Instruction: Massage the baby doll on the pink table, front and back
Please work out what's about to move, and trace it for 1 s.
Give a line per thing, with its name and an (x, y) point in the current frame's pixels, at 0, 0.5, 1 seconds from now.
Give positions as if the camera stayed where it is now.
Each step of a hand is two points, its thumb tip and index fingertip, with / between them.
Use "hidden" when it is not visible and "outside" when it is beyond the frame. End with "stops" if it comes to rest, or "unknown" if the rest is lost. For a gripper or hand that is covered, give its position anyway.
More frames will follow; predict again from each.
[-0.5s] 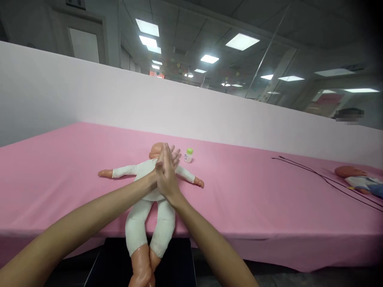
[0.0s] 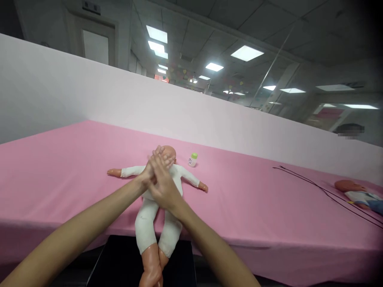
right hand: (140, 180)/(145, 155) (171, 170)/(171, 174) (169, 174)/(168, 174)

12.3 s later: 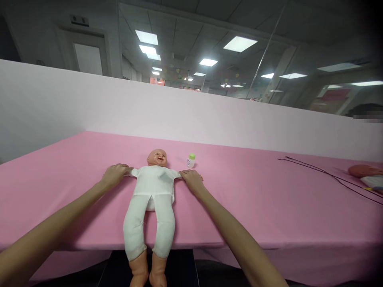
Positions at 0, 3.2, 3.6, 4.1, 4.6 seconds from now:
left hand: (126, 173)/(129, 176) (151, 146)/(156, 151) (157, 151)/(154, 148) stops

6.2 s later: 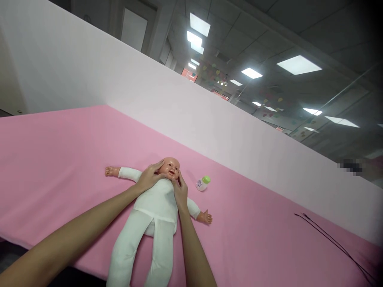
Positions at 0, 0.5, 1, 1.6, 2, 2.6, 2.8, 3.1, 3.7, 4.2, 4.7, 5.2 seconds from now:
left hand: (167, 173)/(165, 160) (167, 174)/(165, 160) (159, 174)/(161, 168) (118, 175)/(118, 172) (131, 164)/(128, 161) (148, 187)/(155, 189) (146, 180)/(154, 180) (143, 168)/(141, 170) (145, 179)/(152, 178) (145, 179)/(150, 180) (143, 169)/(141, 171) (147, 187)/(157, 188)
right hand: (173, 176)/(180, 169) (172, 176)/(180, 169) (176, 179)/(174, 176) (202, 209)/(207, 219) (203, 202)/(204, 203) (182, 205)/(174, 198) (182, 201)/(181, 192) (196, 195)/(196, 195) (184, 204)/(181, 195) (184, 205)/(181, 197) (191, 196)/(190, 199) (181, 209)/(175, 198)

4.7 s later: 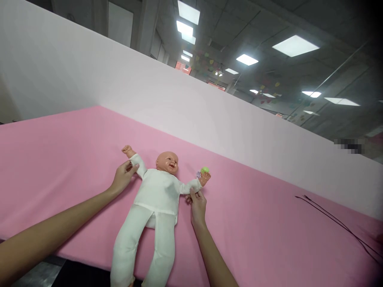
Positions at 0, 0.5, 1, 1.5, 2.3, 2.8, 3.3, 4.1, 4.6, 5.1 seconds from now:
left hand: (140, 164)/(139, 167) (145, 181)/(155, 181) (139, 163)/(137, 166) (144, 179)/(152, 171) (129, 162)/(117, 154) (191, 167)/(193, 169) (199, 160)/(204, 169) (167, 172)/(192, 179) (151, 179)/(172, 172) (156, 182)/(181, 178)
right hand: (190, 187)/(189, 190) (181, 200)/(174, 190) (193, 187)/(192, 190) (176, 201)/(176, 186) (205, 191)/(207, 189) (207, 183)/(207, 177) (206, 178)/(204, 168) (172, 192)/(184, 164) (147, 215)/(163, 174) (152, 213)/(162, 172)

